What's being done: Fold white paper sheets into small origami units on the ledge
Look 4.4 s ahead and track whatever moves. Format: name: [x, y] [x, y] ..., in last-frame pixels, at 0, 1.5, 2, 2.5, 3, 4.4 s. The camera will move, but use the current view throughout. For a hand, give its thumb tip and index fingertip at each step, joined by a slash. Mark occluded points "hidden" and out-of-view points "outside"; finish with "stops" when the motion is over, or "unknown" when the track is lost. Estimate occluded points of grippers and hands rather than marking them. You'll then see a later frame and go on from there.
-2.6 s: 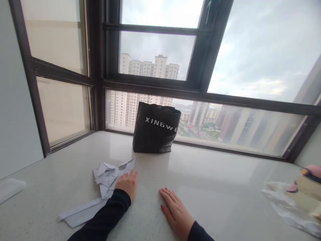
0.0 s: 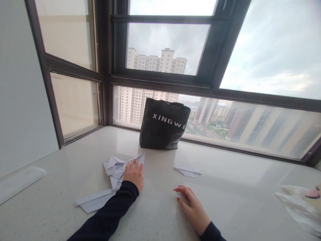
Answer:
triangular folded white paper: [129, 172] [165, 207] [172, 188] [173, 186] [173, 188] [177, 189]
left hand: [141, 175]/[143, 168] [170, 191]/[166, 186] [174, 201]/[169, 185] [173, 197]/[168, 188] [169, 190]/[167, 184] [171, 193]/[176, 192]
right hand: [180, 199]/[175, 192] [173, 200]/[172, 207] [180, 191]/[180, 196] [185, 187]/[184, 193] [184, 188]/[182, 189] [181, 191]/[181, 190]

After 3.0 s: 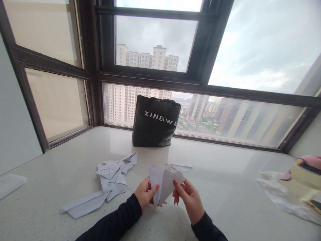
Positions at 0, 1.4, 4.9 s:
left hand: [161, 186]/[159, 180] [162, 189]/[168, 187] [153, 175]/[159, 188]
right hand: [175, 183]/[173, 184] [173, 185]/[173, 184] [172, 187]/[173, 194]

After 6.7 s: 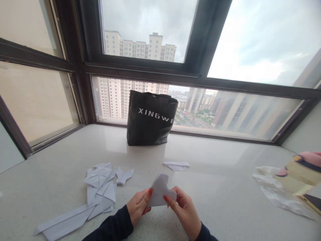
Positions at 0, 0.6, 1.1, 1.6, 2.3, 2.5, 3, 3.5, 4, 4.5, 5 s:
triangular folded white paper: [160, 191] [157, 203] [156, 207] [181, 181] [179, 184] stops
square white origami unit: hidden hidden hidden hidden hidden hidden [106, 190] [107, 185] [156, 202] [157, 195] [173, 197]
square white origami unit: [104, 199] [104, 199] [104, 199] [104, 199] [104, 199] [104, 199] [104, 199] [104, 199] [104, 199] [107, 196] [149, 196]
left hand: [151, 189]/[158, 204] [149, 198]/[165, 207] [162, 212]/[163, 198] [158, 205]/[158, 192] [157, 206]/[160, 199] [157, 206]/[161, 199] [132, 201]/[138, 183] [112, 195]/[120, 185] [154, 193]/[156, 184] [111, 209]/[125, 186] [142, 194]/[145, 172]
right hand: [167, 197]/[170, 204] [165, 204]/[166, 212] [167, 196]/[171, 204] [186, 176]/[191, 184] [187, 176]/[189, 165] [188, 174]/[189, 163] [189, 178]/[185, 165] [186, 179]/[182, 167] [166, 196]/[166, 202] [164, 191]/[173, 202] [182, 190]/[177, 198]

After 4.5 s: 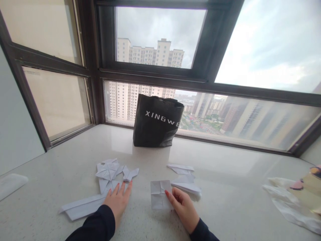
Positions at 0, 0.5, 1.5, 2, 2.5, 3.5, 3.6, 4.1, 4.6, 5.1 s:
square white origami unit: [161, 195] [176, 197] [160, 203] [160, 201] [160, 201] [163, 205] [163, 206] [162, 205] [160, 198] [192, 213]
square white origami unit: [115, 189] [154, 190] [156, 199] hidden hidden hidden hidden hidden hidden hidden
square white origami unit: [108, 171] [108, 171] [108, 171] [108, 171] [109, 168] [155, 190] [154, 187] [157, 197] hidden hidden
left hand: [117, 204]/[130, 184] [146, 191]/[150, 172] [153, 198]/[156, 185] [143, 180]/[144, 166] [115, 167]/[121, 157] [153, 190]/[156, 185] [150, 187]/[153, 183] [154, 192]/[160, 191] [155, 194]/[155, 187] [174, 218]/[183, 207]
right hand: [167, 192]/[176, 204] [185, 192]/[180, 199] [167, 195]/[169, 184] [165, 194]/[169, 206] [166, 195]/[170, 207] [168, 197]/[171, 207] [167, 199]/[170, 209] [165, 197]/[169, 207] [169, 195]/[168, 188] [194, 206]/[202, 215]

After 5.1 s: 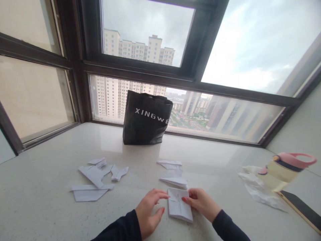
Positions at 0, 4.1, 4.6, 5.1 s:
medium white paper boat: [92, 175] [173, 220] [172, 161] [172, 164]
left hand: [163, 211]/[171, 200] [164, 220]/[174, 195] [138, 198]/[146, 191] [138, 203]/[146, 194]

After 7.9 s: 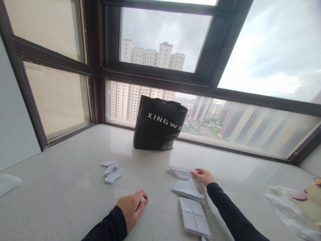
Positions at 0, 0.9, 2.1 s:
small folded white paper pieces: [112, 171] [128, 174] [157, 202]
left hand: [145, 201]/[146, 203] [131, 176]/[133, 179] [153, 199]/[149, 187]

